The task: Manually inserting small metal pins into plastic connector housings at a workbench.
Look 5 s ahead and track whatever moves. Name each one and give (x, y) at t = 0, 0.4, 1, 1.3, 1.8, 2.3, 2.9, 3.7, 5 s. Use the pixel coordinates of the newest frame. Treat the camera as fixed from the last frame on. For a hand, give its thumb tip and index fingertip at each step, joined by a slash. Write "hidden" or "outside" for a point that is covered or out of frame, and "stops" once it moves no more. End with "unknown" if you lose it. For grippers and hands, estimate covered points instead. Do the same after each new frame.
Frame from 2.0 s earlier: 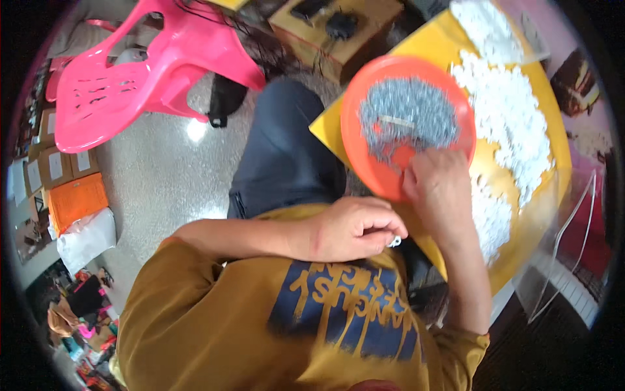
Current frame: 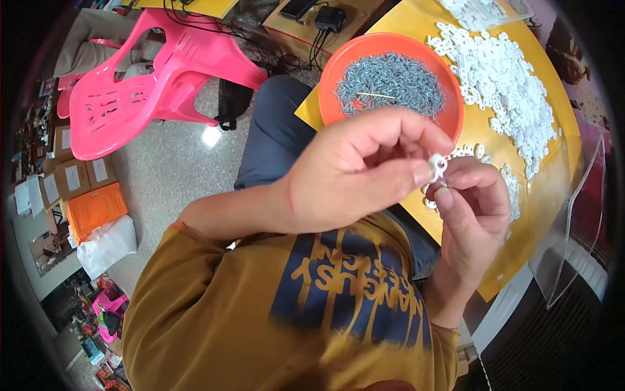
small white plastic connector housing: (436, 166) (439, 174) (442, 184) (440, 184) (438, 185) (437, 187) (434, 191) (430, 185) (402, 188)
small metal screw: (444, 182) (445, 195) (450, 195) (444, 194) (442, 193) (439, 195) (435, 196) (434, 192) (408, 192)
right hand: (440, 195)/(455, 181) (437, 209)/(456, 193) (453, 204)/(468, 184) (448, 202)/(462, 181) (447, 198)/(462, 180) (443, 200)/(458, 182) (441, 203)/(457, 186) (438, 203)/(443, 190) (452, 228)/(457, 225)

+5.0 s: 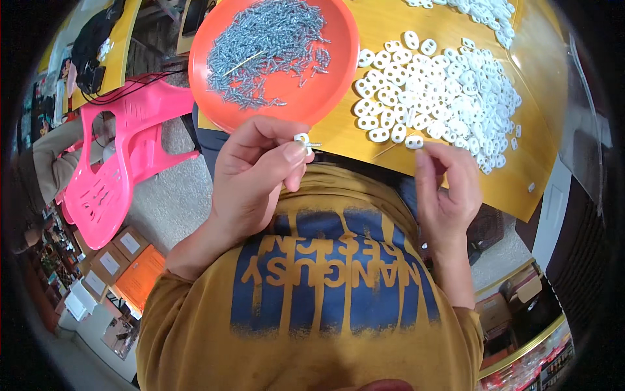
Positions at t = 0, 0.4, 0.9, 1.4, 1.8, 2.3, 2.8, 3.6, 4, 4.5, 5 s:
small white plastic connector housing: (303, 144) (303, 146) (309, 147) (306, 148) (321, 144) (371, 131) (350, 129) (355, 140) (360, 145) (369, 138) (379, 150)
small metal screw: (313, 145) (314, 149) (320, 151) (319, 152) (334, 147) (393, 142) (369, 136) (369, 144) hidden hidden hidden
white oval plastic connector cover: hidden hidden hidden hidden hidden (397, 125) (378, 136) (391, 137) (385, 140) (384, 145) (395, 143)
left hand: (294, 149)/(299, 131) (296, 153)/(300, 132) (300, 150)/(305, 135) (299, 155)/(306, 138) (313, 151)/(325, 132) (355, 138)/(369, 105) (337, 134)/(352, 108) (347, 149)/(354, 120) (349, 158)/(360, 129) (352, 158)/(369, 113) (357, 166)/(383, 109)
right hand: (426, 154)/(428, 148) (422, 126)/(423, 109) (426, 118)/(431, 101) (425, 105)/(427, 96) (438, 101)/(441, 93) (417, 126)/(397, 88) (399, 134)/(376, 107) (404, 149)/(396, 111) (384, 158)/(393, 118) (404, 159)/(396, 115) (390, 166)/(400, 106)

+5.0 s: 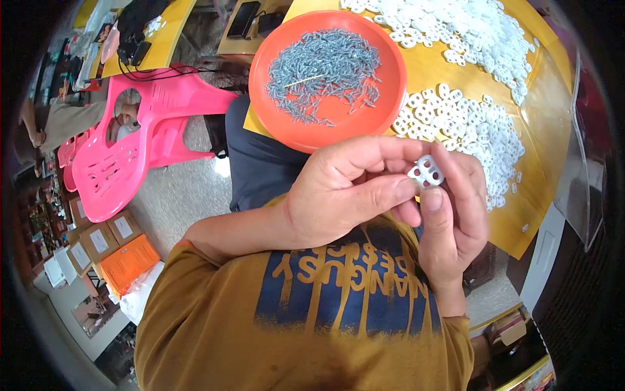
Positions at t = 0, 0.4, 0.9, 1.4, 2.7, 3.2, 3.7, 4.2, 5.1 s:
small white plastic connector housing: (418, 175) (425, 180) (429, 185) (436, 193) (437, 83) hidden hidden hidden hidden
white oval plastic connector cover: (430, 171) (435, 175) (439, 185) (443, 195) (440, 86) hidden hidden hidden hidden
left hand: (400, 184)/(423, 146) (403, 190)/(426, 155) (414, 201)/(426, 173) (422, 205)/(427, 185) (427, 65)/(427, 65) (408, 50)/(410, 44) (403, 188)/(416, 176) (424, 177)/(440, 169) (443, 164)/(451, 154)
right hand: (423, 188)/(439, 145) (424, 197)/(442, 149) (436, 201)/(441, 154) (453, 213)/(438, 169) (450, 194)/(457, 176) (435, 214)/(437, 207) (381, 267)/(377, 263) (383, 265)/(380, 262) (393, 243)/(393, 240)

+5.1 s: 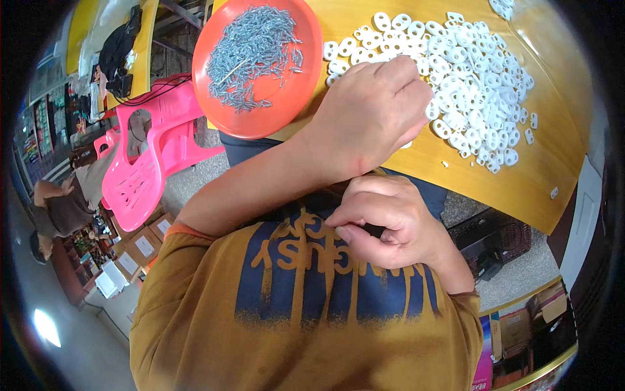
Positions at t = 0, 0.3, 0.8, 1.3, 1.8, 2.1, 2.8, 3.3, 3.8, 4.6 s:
small white plastic connector housing: hidden hidden (434, 125) (409, 152) (384, 160) (380, 160) (357, 153) (330, 162) (301, 173) (135, 105)
left hand: (416, 116)/(421, 101) (413, 114)/(417, 102) (422, 124)/(426, 125) (384, 141)/(394, 147) (364, 169)/(390, 141) (360, 169)/(392, 119) (336, 154)/(350, 141) (304, 151)/(317, 148) (287, 164)/(306, 138) (132, 113)/(133, 109)
right hand: (348, 225)/(340, 223) (362, 217)/(355, 213) (450, 175)/(468, 146) (407, 176)/(433, 137) (394, 171)/(412, 133) (384, 178)/(412, 134) (372, 165)/(373, 149) (337, 183)/(341, 155) (326, 167)/(301, 160) (291, 61)/(277, 51)

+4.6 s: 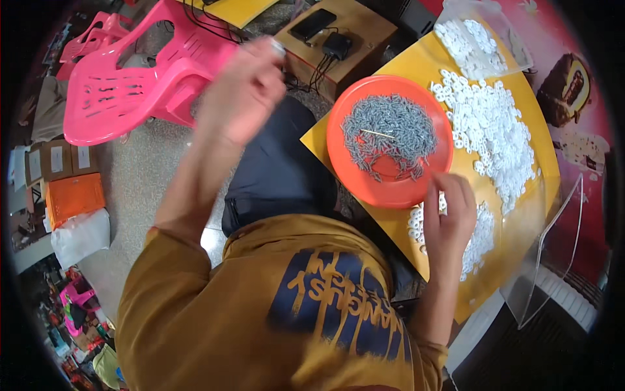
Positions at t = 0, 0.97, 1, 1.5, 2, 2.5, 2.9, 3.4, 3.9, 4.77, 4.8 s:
small white plastic connector housing: (277, 47) (384, 170) (390, 173) (415, 206) (411, 210) (411, 213) (414, 215) (412, 219) stops
small metal screw: hidden (419, 165) (420, 171) (417, 214) (414, 217) (413, 219) (416, 222) (415, 227) (414, 231) hidden hidden
left hand: (265, 49)/(267, 47) (376, 164)/(382, 159) (381, 168)/(388, 163) (407, 201)/(416, 192) (403, 205)/(414, 199) (401, 211)/(413, 206) (402, 215)/(414, 207) (403, 218)/(413, 211) (398, 227)/(411, 218) stops
right hand: (435, 186)/(437, 176) (422, 172)/(424, 169) (422, 179)/(423, 174) (414, 221)/(420, 211) (412, 223)/(418, 215) (412, 223)/(418, 214) (412, 228)/(420, 215) (413, 233)/(424, 220) (410, 236)/(418, 227) (412, 234)/(414, 231) (412, 234)/(412, 231)

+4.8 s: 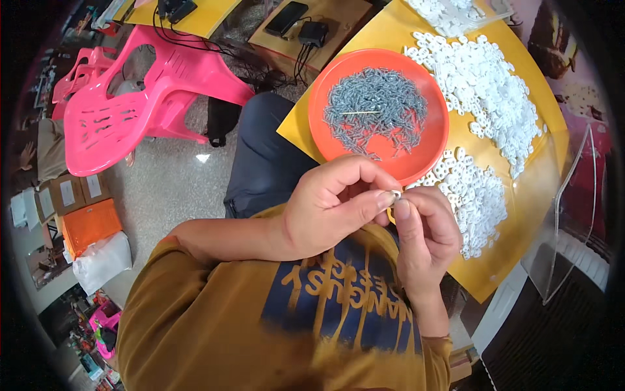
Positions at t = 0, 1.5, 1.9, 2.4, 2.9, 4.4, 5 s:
small white plastic connector housing: (395, 195) (385, 192) (374, 191) (403, 189) (413, 189) (416, 213) (440, 224)
small metal screw: hidden hidden (378, 197) (420, 198) (415, 193) (423, 218) (449, 230)
white oval plastic connector cover: (432, 226) (432, 226) (432, 226) (432, 226) (432, 226) (429, 224) (455, 232)
left hand: (384, 201)/(393, 189) (379, 194)/(390, 190) (366, 194)/(376, 187) (398, 186)/(404, 179) (410, 187)/(414, 181) (410, 211)/(418, 206) (432, 219)/(444, 213)
right hand: (400, 207)/(400, 205) (398, 197)/(396, 198) (387, 201)/(387, 202) (420, 206)/(430, 199) (497, 250)/(501, 247) (433, 234)/(441, 223) (462, 240)/(462, 217)

